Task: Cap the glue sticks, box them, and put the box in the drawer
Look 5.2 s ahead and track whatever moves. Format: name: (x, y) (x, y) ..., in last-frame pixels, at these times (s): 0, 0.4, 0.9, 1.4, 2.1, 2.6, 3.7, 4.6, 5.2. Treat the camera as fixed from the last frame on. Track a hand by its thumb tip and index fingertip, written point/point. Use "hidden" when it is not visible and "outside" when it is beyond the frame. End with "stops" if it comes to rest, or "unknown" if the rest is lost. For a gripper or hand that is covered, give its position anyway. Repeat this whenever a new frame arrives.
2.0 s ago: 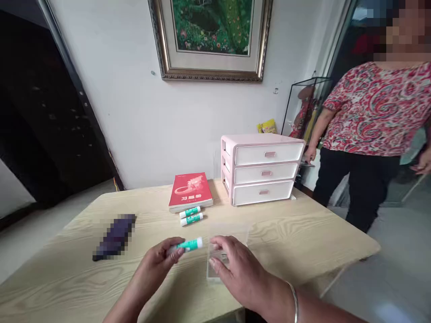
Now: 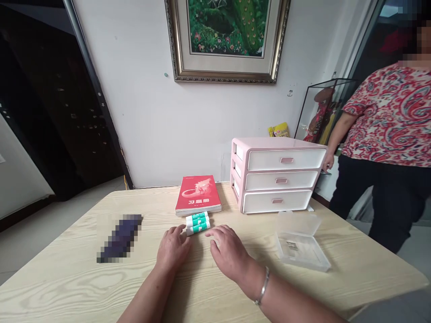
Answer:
green and white glue stick: (198, 229) (193, 234) (195, 236) (200, 226) (202, 252) (194, 240) (197, 237) (205, 252) (203, 220)
green and white glue stick: (197, 222) (197, 222) (197, 222) (197, 222) (197, 222) (197, 222) (200, 221) (183, 218) (201, 233)
white glue stick cap: (207, 226) (206, 225) (205, 223) (204, 221) (208, 247) (222, 218) (221, 223) (221, 223) hidden
white glue stick cap: (207, 220) (207, 220) (207, 220) (207, 220) (207, 220) (207, 220) (207, 221) (195, 218) hidden
left hand: (185, 237)/(185, 226) (192, 237)/(190, 235) (196, 241)/(193, 230) (207, 230)/(206, 222) (213, 258)/(210, 261) (196, 243)/(197, 236) (196, 227)/(194, 226) (188, 221)/(183, 218) (208, 236)/(203, 232)
right hand: (215, 241)/(205, 234) (206, 238)/(198, 227) (205, 240)/(202, 235) (210, 225)/(206, 222) (209, 237)/(202, 242) (222, 215)/(223, 216) (226, 216)/(223, 211) (202, 240)/(200, 241) (213, 218)/(210, 228)

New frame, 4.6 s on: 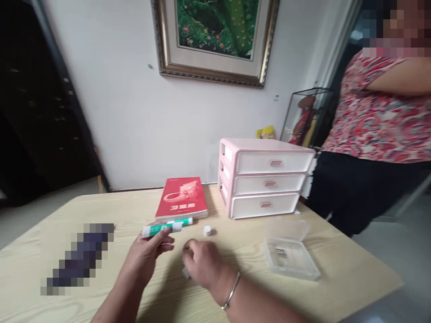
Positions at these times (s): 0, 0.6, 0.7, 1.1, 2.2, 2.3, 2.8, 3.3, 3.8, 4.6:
green and white glue stick: (188, 265) (186, 229) stops
green and white glue stick: (162, 230) (182, 246) (189, 249) (187, 267) (185, 234) (185, 239) stops
green and white glue stick: (178, 222) (178, 222) (178, 222) (178, 222) (178, 222) (178, 222) (178, 222) (176, 226) (164, 231) (177, 238)
white glue stick cap: (177, 227) hidden hidden hidden (203, 233) (204, 229) (200, 239) (190, 245) stops
white glue stick cap: (191, 221) (191, 221) (191, 221) (191, 221) (191, 221) (191, 221) (191, 221) (187, 221) (176, 235) (182, 230)
left hand: (168, 231)/(163, 227) (192, 248)/(186, 242) (197, 254)/(196, 248) (197, 252)/(195, 268) (187, 235)/(184, 227) (173, 228)/(171, 224) (167, 234)/(173, 222) (171, 233)/(168, 229) (158, 218)/(155, 217) (191, 237)/(187, 239)
right hand: (185, 252)/(183, 252) (197, 226)/(194, 237) (197, 232)/(194, 235) (199, 239)/(192, 243) (199, 234)/(201, 226) (202, 230)/(202, 225) (206, 232)/(203, 227) (203, 233)/(200, 231) (202, 226)/(200, 224) (191, 239)/(188, 227)

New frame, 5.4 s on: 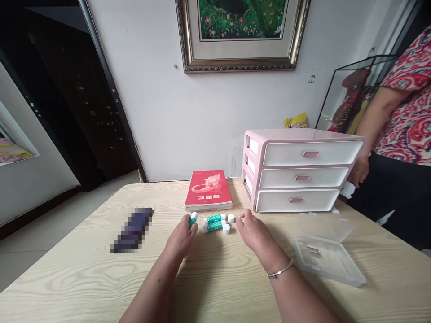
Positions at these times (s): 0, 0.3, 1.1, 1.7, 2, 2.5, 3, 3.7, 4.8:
green and white glue stick: (192, 221) (201, 219) (203, 221) hidden hidden hidden hidden hidden hidden
left hand: (194, 224)/(193, 222) (201, 220)/(200, 213) (202, 217)/(200, 216) (157, 183)/(180, 232) (169, 184)/(186, 226) (174, 183)/(185, 220) (174, 182)/(185, 219) stops
right hand: (241, 219)/(243, 219) (226, 225)/(227, 220) (229, 216)/(229, 212) (253, 172)/(246, 216) (245, 176)/(238, 215) (240, 176)/(236, 209) (243, 176)/(237, 209) (241, 175)/(236, 207) (238, 176)/(234, 209)

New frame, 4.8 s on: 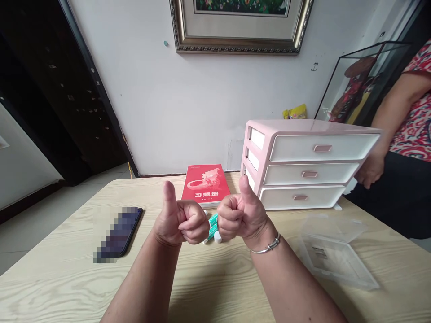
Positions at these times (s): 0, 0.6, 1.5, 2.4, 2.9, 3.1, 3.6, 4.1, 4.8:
green and white glue stick: hidden (199, 223) (197, 214) (213, 237) (215, 241) (216, 238) (214, 239) (211, 245) (223, 264)
white glue stick cap: (225, 233) (225, 233) (228, 222) (223, 233) (224, 237) (224, 233) (224, 234) (218, 231) (223, 252)
left hand: (165, 182)/(182, 226) (203, 208)/(193, 215) (199, 216)/(197, 217) (216, 243)/(218, 245) (217, 246)/(217, 253) (218, 241)/(218, 234) (219, 243)/(220, 236) (210, 230)/(219, 245) (219, 245)/(232, 254)
right hand: (246, 175)/(241, 214) (225, 198)/(232, 210) (228, 222)/(227, 218) (227, 235)/(222, 226) (225, 238)/(222, 233) (224, 224)/(225, 231) (224, 231)/(222, 236) (231, 226)/(220, 218) (220, 270)/(218, 248)

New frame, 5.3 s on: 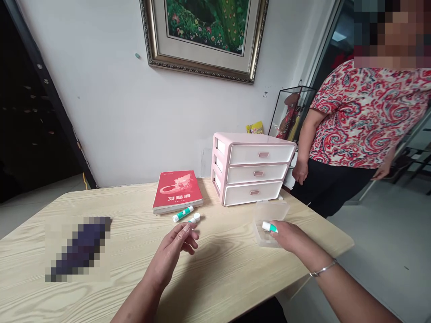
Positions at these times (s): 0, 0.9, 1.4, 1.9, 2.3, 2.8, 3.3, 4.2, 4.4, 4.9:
green and white glue stick: (191, 223) (191, 223) (175, 224) (180, 227) (184, 226) (186, 227) (184, 232) (168, 237) (169, 240) (203, 245)
green and white glue stick: (271, 228) (259, 227) (250, 226) stops
clear plastic hinged box: (271, 225) (250, 223) stops
white glue stick cap: (190, 231) (190, 231) (193, 229) (204, 214) (200, 221) (199, 229) (200, 231) (177, 227) (175, 231) (196, 236)
white glue stick cap: (266, 226) (251, 226) (240, 225) stops
left hand: (188, 226)/(196, 227) (186, 235)/(185, 222) (178, 230)/(178, 224) (185, 225)/(190, 230) (188, 232)/(190, 242) (193, 238)/(197, 245) (196, 238)/(196, 247) (176, 222)/(176, 243) (175, 226)/(173, 246) (191, 235)/(203, 244)
right hand: (274, 230)/(274, 231) (237, 222)/(232, 222) (194, 232)/(195, 227) (208, 209)/(203, 211) (204, 221)/(197, 216) (201, 229)/(198, 228) (201, 233)/(202, 234) (206, 232)/(203, 243) (204, 240)/(201, 253) (194, 256)/(193, 241)

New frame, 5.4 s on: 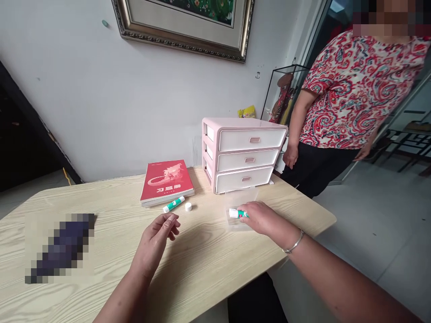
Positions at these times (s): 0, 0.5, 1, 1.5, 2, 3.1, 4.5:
green and white glue stick: (174, 204) (174, 204) (178, 202) (174, 207) (181, 214) (180, 217) (168, 228)
white glue stick cap: (189, 206) (189, 206) (189, 205) (194, 196) (193, 201) (190, 211) (168, 218)
left hand: (175, 216)/(176, 221) (174, 212)/(173, 206) (177, 209)/(176, 204) (173, 205)/(178, 203) (180, 215)/(184, 226) (185, 219)/(187, 224) (168, 211)/(173, 228)
right hand: (242, 218)/(242, 215) (216, 213)/(213, 208) (189, 209)/(189, 206) (198, 193)/(194, 192) (197, 202)/(191, 198) (189, 211)/(190, 215) (174, 232)/(170, 217)

